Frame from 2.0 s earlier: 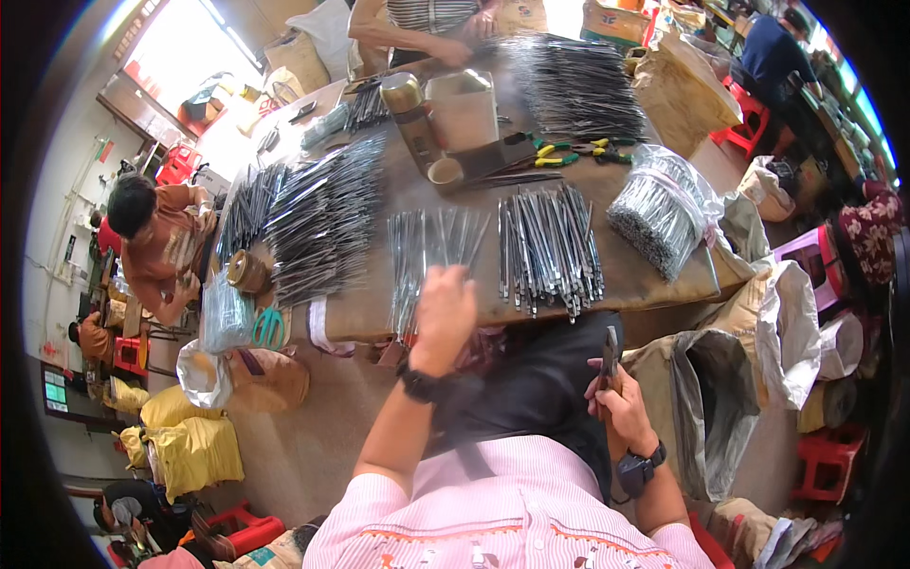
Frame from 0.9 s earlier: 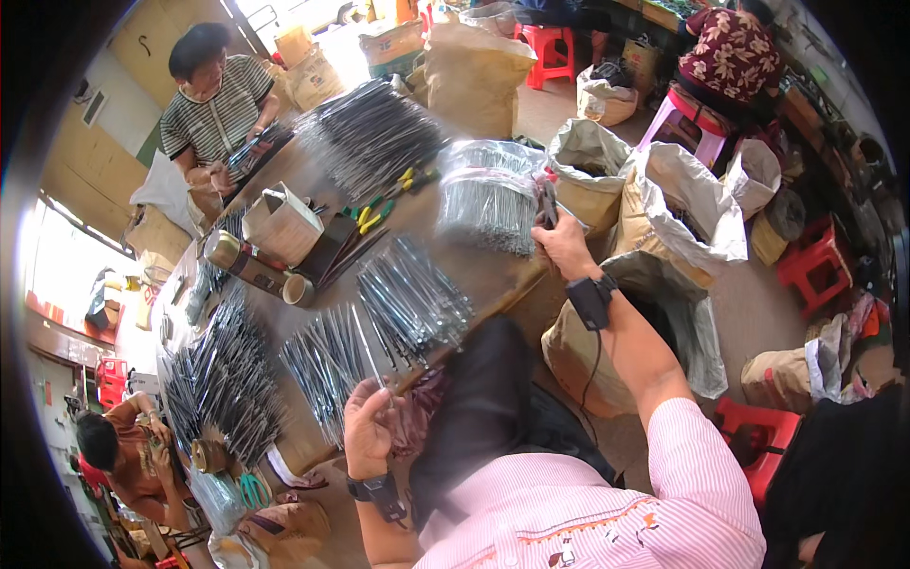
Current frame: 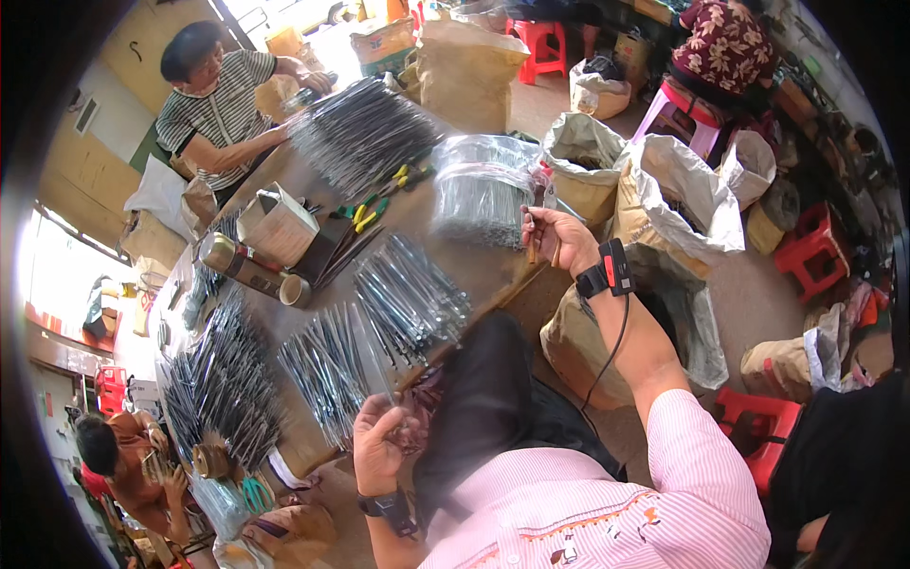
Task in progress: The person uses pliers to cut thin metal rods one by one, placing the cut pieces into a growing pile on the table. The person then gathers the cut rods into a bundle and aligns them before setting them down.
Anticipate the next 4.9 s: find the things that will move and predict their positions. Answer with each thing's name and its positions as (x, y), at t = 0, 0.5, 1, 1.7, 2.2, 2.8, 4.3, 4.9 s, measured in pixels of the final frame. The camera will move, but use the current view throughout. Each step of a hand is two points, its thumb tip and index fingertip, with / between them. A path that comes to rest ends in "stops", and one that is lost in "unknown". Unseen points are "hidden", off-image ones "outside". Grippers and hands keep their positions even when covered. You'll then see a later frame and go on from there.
pliers with orange handles: (542, 220) (545, 247) (509, 329) (528, 312) (509, 329) (508, 340) (516, 370) (505, 363)
flat metal strip: (378, 363) (394, 366) (425, 372) (430, 371) (457, 372) (479, 407) (541, 382) (459, 338)
thin metal rod: (530, 213) (539, 248) (482, 363) (486, 353) (488, 363) (491, 352) (494, 341) (454, 335)
left hand: (396, 410)/(392, 398) (414, 413)/(410, 403) (467, 405)/(455, 397) (469, 402)/(462, 391) (492, 420)/(490, 395) (482, 392)/(478, 390) (478, 389)/(480, 370) (448, 394)/(449, 385)
right hand: (531, 207)/(526, 209) (530, 264)/(533, 263) (481, 356)/(485, 342) (498, 326)/(498, 309) (487, 354)/(483, 345) (488, 363)/(486, 360) (539, 388)/(529, 377) (521, 385)/(505, 368)

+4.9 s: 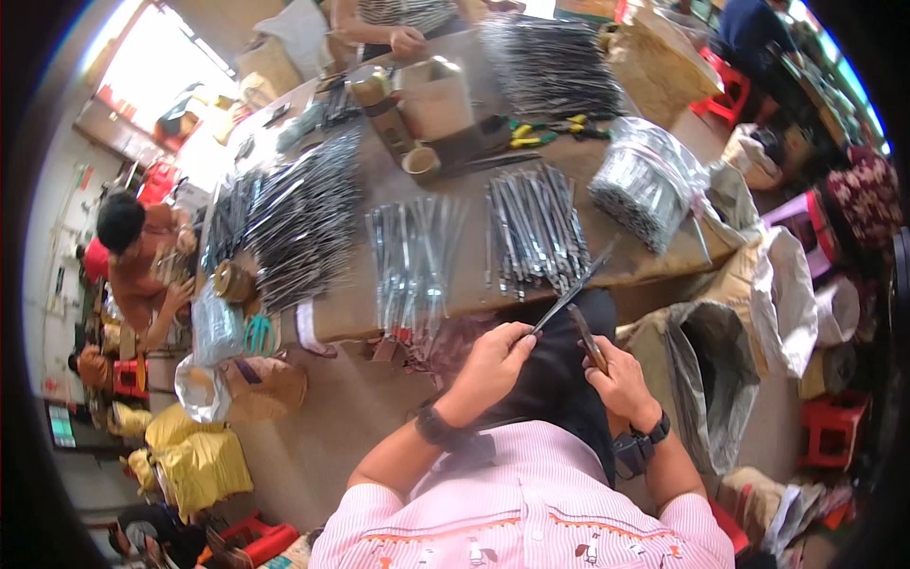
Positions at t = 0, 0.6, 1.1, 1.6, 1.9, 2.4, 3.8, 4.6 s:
pliers with orange handles: (589, 341) (606, 334) (601, 334) (670, 306) (677, 261) (679, 267) (652, 308) (628, 320)
flat metal strip: hidden hidden hidden (487, 242) (488, 258) (464, 261) (528, 296) (547, 332)
thin metal rod: hidden hidden hidden hidden hidden (680, 238) (591, 314) (597, 321)
left hand: (533, 340)/(535, 331) (427, 285)/(426, 277) (483, 272)/(469, 258) (483, 269)/(485, 268) (481, 293)/(482, 282) (460, 310)/(459, 296) (551, 343)/(549, 327) (569, 338)/(568, 340)
right hand: (591, 369)/(585, 346) (601, 370)/(591, 351) (594, 373)/(584, 356) (669, 324)/(660, 301) (655, 260)/(654, 270) (688, 244)/(680, 246) (622, 297)/(624, 283) (594, 323)/(595, 314)

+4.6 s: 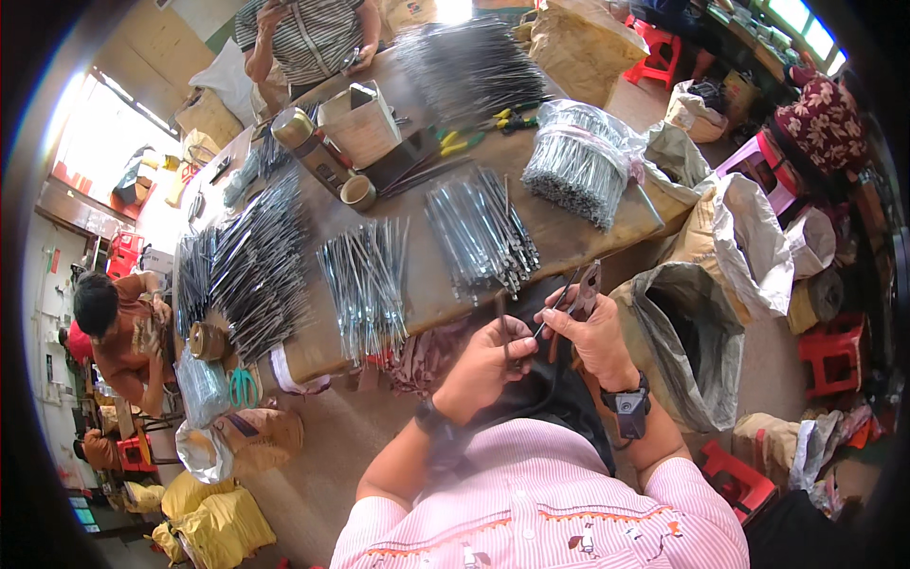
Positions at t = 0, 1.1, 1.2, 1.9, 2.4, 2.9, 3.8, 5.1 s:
pliers with orange handles: (583, 302) (560, 331) (561, 330) (598, 291) (604, 306) (594, 314) (629, 229) (634, 221)
flat metal strip: (503, 330) (583, 358) (587, 358) (360, 283) hidden hidden hidden hidden
thin metal rod: (552, 309) (556, 291) (559, 290) hidden hidden hidden hidden hidden
flat metal strip: hidden hidden hidden hidden hidden (428, 241) (428, 272) (456, 290)
left hand: (526, 331)/(527, 334) (520, 329)/(529, 313) (524, 330)/(531, 315) (366, 291)/(366, 279) (394, 285)/(375, 265) (442, 274)/(428, 267) (430, 317)/(426, 303) (458, 344)/(458, 325)
right hand: (548, 311)/(549, 302) (571, 355)/(562, 336) (572, 353)/(565, 338) (590, 330)/(573, 304) (602, 338)/(584, 316) (590, 344)/(571, 323) (617, 236)/(609, 233) (626, 198)/(622, 201)

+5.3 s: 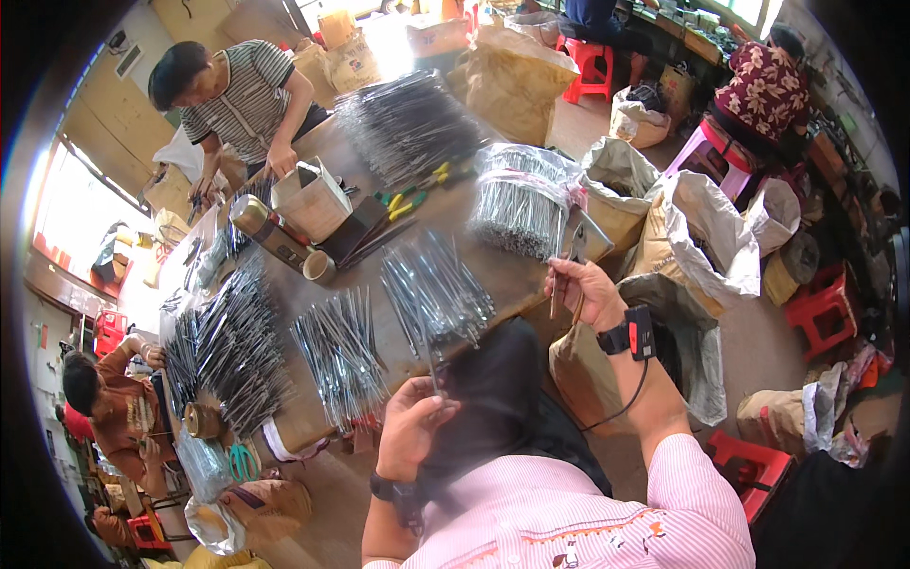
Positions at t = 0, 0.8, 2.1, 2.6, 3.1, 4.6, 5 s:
pliers with orange handles: (573, 263) (551, 314) (526, 328) (546, 354) (538, 375) (527, 356) (516, 350)
flat metal strip: (428, 356) (457, 356) (464, 394) (511, 463) (533, 467) hidden hidden
thin metal rod: (557, 259) (508, 348) (501, 367) (512, 345) (520, 339) hidden hidden
left hand: (439, 397)/(435, 382) (484, 385)/(475, 378) (478, 376)/(489, 381) (492, 386)/(498, 373) (486, 385)/(497, 365) (387, 367)/(375, 349) (411, 339)/(400, 329)
right hand: (555, 260)/(553, 263) (513, 340)/(520, 334) (501, 354)/(502, 346) (551, 357)/(527, 359) (550, 410)/(521, 362) (534, 381)/(512, 360) (527, 382)/(502, 360)

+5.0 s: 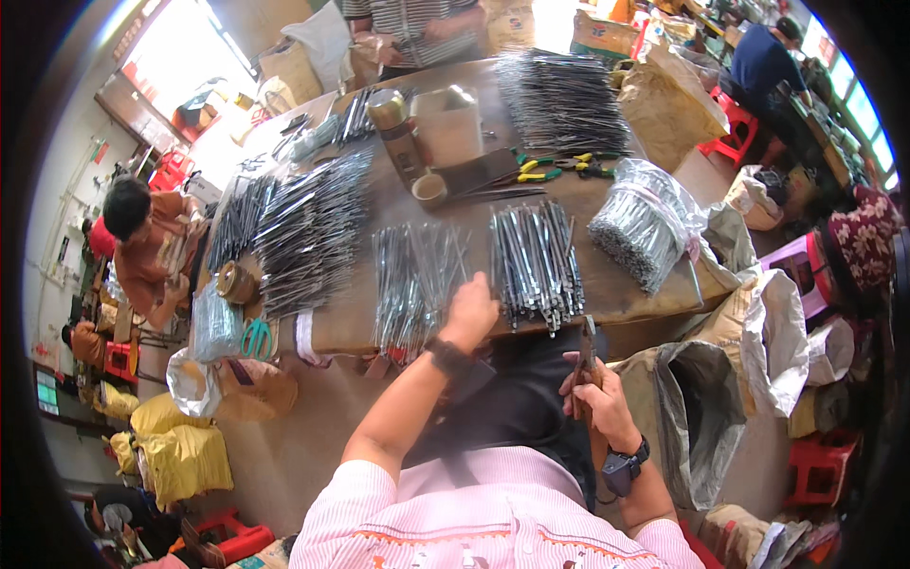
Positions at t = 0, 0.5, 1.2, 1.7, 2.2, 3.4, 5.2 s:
pliers with orange handles: (586, 356) (646, 341) (674, 272) (686, 303) (672, 304) (644, 336) (625, 349)
flat metal strip: (492, 263) (474, 264) (515, 291) (485, 295) (515, 319) (522, 334) (542, 359)
thin metal rod: hidden hidden hidden (671, 274) (662, 292) (574, 352) (586, 369)
left hand: (487, 298)/(481, 285) (491, 292)/(493, 288) (516, 349)/(520, 333) (482, 360)/(489, 341) (499, 371)/(498, 357) (542, 378)/(541, 365) (569, 386)/(575, 376)
right hand: (582, 389)/(568, 359) (636, 363)/(626, 346) (654, 281)/(663, 284) (672, 295)/(672, 290) (669, 284)/(663, 284) (614, 326)/(621, 312) (613, 336)/(609, 334)

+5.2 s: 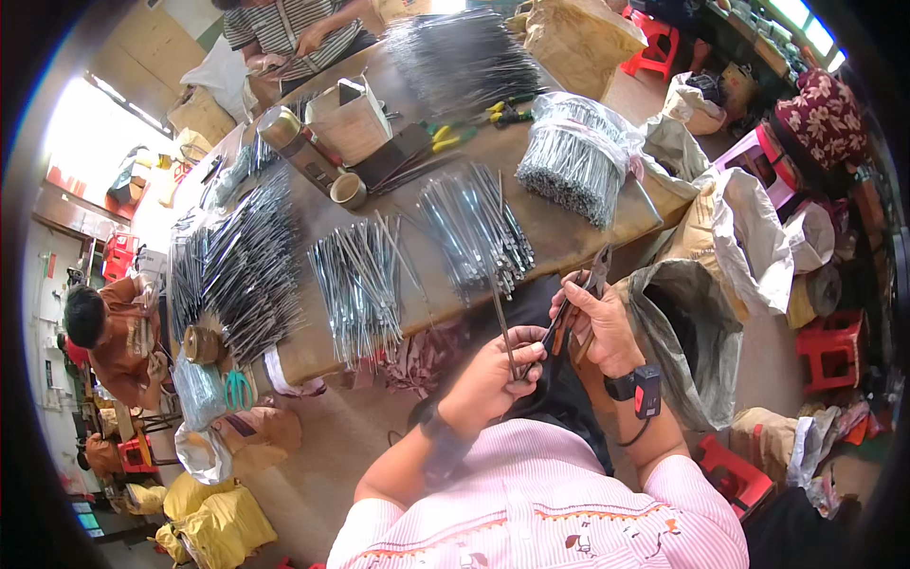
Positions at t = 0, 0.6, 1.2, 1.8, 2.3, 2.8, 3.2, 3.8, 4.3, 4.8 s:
pliers with orange handles: (589, 292) (591, 289) (576, 339) (563, 332) (560, 324) (562, 308) (575, 307) (578, 309) (568, 318) (598, 291)
flat metal strip: (503, 327) (518, 318) (589, 381) (589, 360) (549, 294) hidden hidden hidden hidden hidden
thin metal rod: (553, 324) (560, 306) (565, 299) (556, 289) (537, 290) hidden hidden hidden hidden hidden
left hand: (539, 347)/(544, 334) (543, 344)/(547, 330) (531, 336)/(535, 321) (523, 336)/(530, 317) (517, 348)/(505, 316) (437, 302)/(444, 294) (404, 305)/(393, 284) (399, 280)/(397, 256) (432, 247)/(435, 257) (427, 237)/(423, 233)
right hand: (571, 283)/(567, 281) (583, 280)/(567, 288) (574, 379)/(553, 345) (573, 352)/(568, 336) (565, 343)/(560, 324) (565, 338)/(554, 316) (578, 338)/(564, 320) (576, 342)/(562, 326) (567, 347)/(554, 334) (595, 314)/(583, 303)

